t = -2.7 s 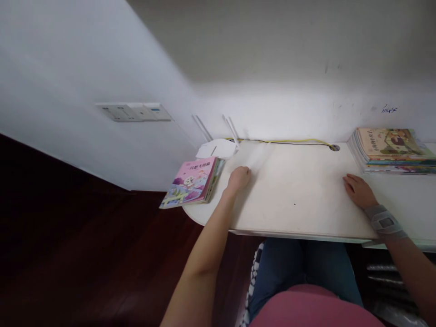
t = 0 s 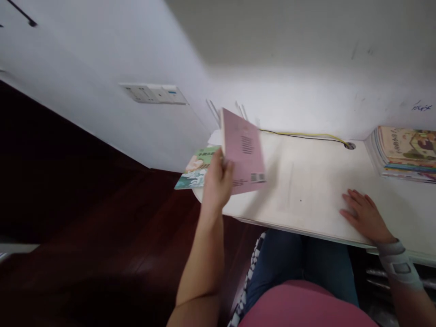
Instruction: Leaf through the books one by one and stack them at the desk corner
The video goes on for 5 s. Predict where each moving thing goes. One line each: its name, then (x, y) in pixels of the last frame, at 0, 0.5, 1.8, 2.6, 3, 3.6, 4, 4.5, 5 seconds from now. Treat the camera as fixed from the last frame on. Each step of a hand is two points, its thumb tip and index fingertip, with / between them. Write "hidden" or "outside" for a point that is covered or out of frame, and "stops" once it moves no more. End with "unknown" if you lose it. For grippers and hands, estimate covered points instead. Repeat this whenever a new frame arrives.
pink picture book: (243, 153) (320, 191) (299, 187) (299, 184) (308, 189) (300, 189) (304, 191) (297, 194) (294, 194)
left hand: (234, 163)/(229, 150) (304, 185)/(302, 174) (278, 186)/(281, 180) (304, 200)/(287, 178) (334, 211)/(346, 197) (328, 209)/(339, 200) (337, 218)/(347, 208) (341, 206)/(339, 198) (339, 178)/(329, 172)
right hand: (343, 211)/(343, 198) (346, 210)/(342, 197) (305, 213)/(306, 199) (319, 208)/(318, 194) (346, 208)/(348, 192) (348, 204)/(348, 191) (349, 203)/(350, 189) (344, 204)/(347, 192) (344, 204)/(343, 192)

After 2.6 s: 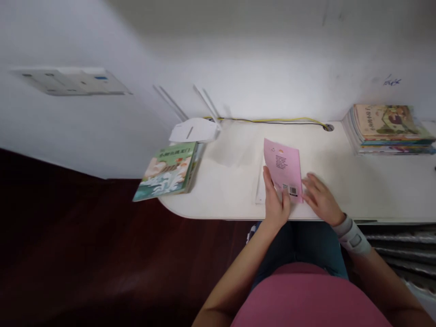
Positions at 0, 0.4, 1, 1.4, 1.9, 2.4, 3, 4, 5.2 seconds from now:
pink picture book: (283, 173) (299, 174) (296, 173) (299, 175) (296, 180) (294, 181) (299, 176) stops
clear plastic book cover: (283, 179) (283, 179) (297, 179) (297, 180) (295, 184) (296, 183) (296, 180) (294, 179) (289, 181)
left hand: (287, 189)/(266, 170) (318, 195)/(328, 180) (312, 194)/(322, 184) (321, 201)/(330, 190) (324, 189)/(321, 181) (320, 162)/(311, 157) (310, 179)/(303, 161) (312, 192)/(309, 174) (261, 185)/(255, 173)
right hand: (304, 194)/(301, 180) (329, 189)/(329, 174) (331, 186)/(329, 173) (332, 185)/(331, 171) (327, 186)/(329, 174) (326, 186)/(325, 175) (331, 186)/(330, 173) (331, 198)/(329, 180) (311, 193)/(313, 179)

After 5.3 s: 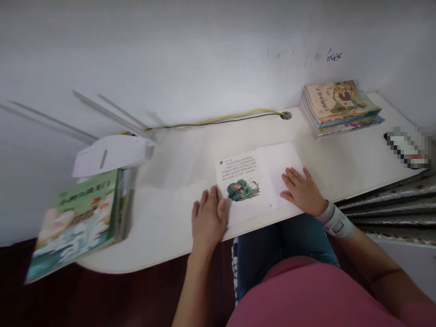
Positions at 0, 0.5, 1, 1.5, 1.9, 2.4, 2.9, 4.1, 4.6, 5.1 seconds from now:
pink picture book: (260, 183) (263, 180) (264, 179) (264, 180) (265, 179) (266, 180) (268, 179) (270, 181) (273, 182) (305, 173)
clear plastic book cover: (258, 183) (261, 181) (265, 179) (264, 181) (265, 180) (265, 181) (266, 180) (266, 182) (269, 183) (283, 180)
left hand: (221, 201)/(214, 188) (239, 195)/(236, 178) (235, 192)/(221, 179) (233, 193)/(222, 179) (234, 194)/(225, 178) (231, 193)/(227, 182) (233, 193)/(228, 182) (222, 194)/(217, 191) (222, 192)/(218, 188) (257, 172)/(252, 172)
right hand: (282, 192)/(282, 176) (286, 190)/(285, 175) (285, 189)/(284, 176) (272, 196)/(272, 179) (275, 195)/(273, 179) (277, 194)/(275, 178) (279, 193)/(277, 178) (282, 192)/(279, 178) (277, 195)/(278, 180) (334, 162)/(320, 151)

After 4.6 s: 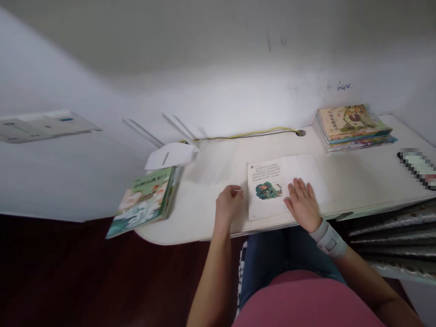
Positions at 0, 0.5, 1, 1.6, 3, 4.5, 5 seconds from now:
pink picture book: (283, 187) (311, 181) (301, 183) (302, 181) (288, 185) (291, 186) (291, 188)
clear plastic book cover: (279, 188) (291, 184) (276, 187) (275, 187) (258, 190) stops
left hand: (241, 191)/(238, 187) (269, 175)/(266, 175) (261, 193)/(260, 180) (295, 208)/(284, 186) (263, 201)/(254, 181) (260, 178)/(255, 166) (262, 180)/(254, 165)
right hand: (285, 199)/(287, 186) (337, 171)/(326, 163) (319, 190)/(318, 174) (330, 178)/(323, 170) (265, 182)/(260, 171) (269, 173)/(271, 165) (269, 174)/(273, 167)

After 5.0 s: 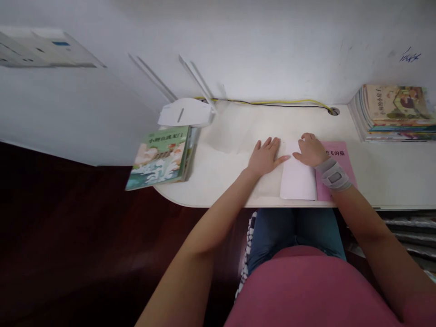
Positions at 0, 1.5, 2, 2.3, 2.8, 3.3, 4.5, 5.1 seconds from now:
pink picture book: (316, 171) (314, 171) (312, 171) (312, 171) (312, 170) (310, 172) (306, 173) (311, 172)
clear plastic book cover: (279, 170) (288, 170) (289, 169) (289, 169) (290, 170) (289, 172) (289, 174) (301, 177)
left hand: (288, 157)/(280, 139) (285, 155)/(279, 138) (286, 157)/(279, 139) (285, 155)/(278, 139) (283, 153)/(277, 138) (264, 174)/(256, 159) (248, 177)/(247, 179) (299, 195)/(301, 189)
right hand: (295, 153)/(299, 145) (294, 174)/(299, 151) (293, 171)/(299, 150) (299, 164)/(304, 146) (296, 166)/(305, 147) (291, 169)/(299, 149) (292, 192)/(296, 169) (317, 213)/(310, 188)

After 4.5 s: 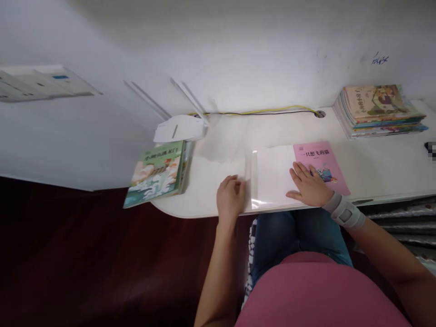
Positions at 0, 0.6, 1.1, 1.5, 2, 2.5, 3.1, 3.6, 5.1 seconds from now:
pink picture book: (299, 174) (300, 171) (304, 164) (301, 164) stops
clear plastic book cover: (283, 176) (292, 176) (304, 164) (301, 162) (299, 162) (303, 162) (299, 162) (300, 162) (300, 159)
left hand: (243, 182)/(242, 185) (287, 192)/(291, 187) (297, 169)/(287, 154) (278, 142)/(274, 148) (274, 144)/(272, 144) (303, 156)/(294, 146) (289, 156)/(284, 146) (304, 163)/(299, 149) (278, 149)/(266, 135)
right hand: (287, 193)/(290, 171) (312, 210)/(303, 187) (335, 166)/(339, 154) (327, 141)/(331, 152) (324, 141)/(321, 138) (327, 138)/(324, 132) (307, 156)/(306, 145) (305, 156)/(304, 149) (305, 152)/(302, 146)

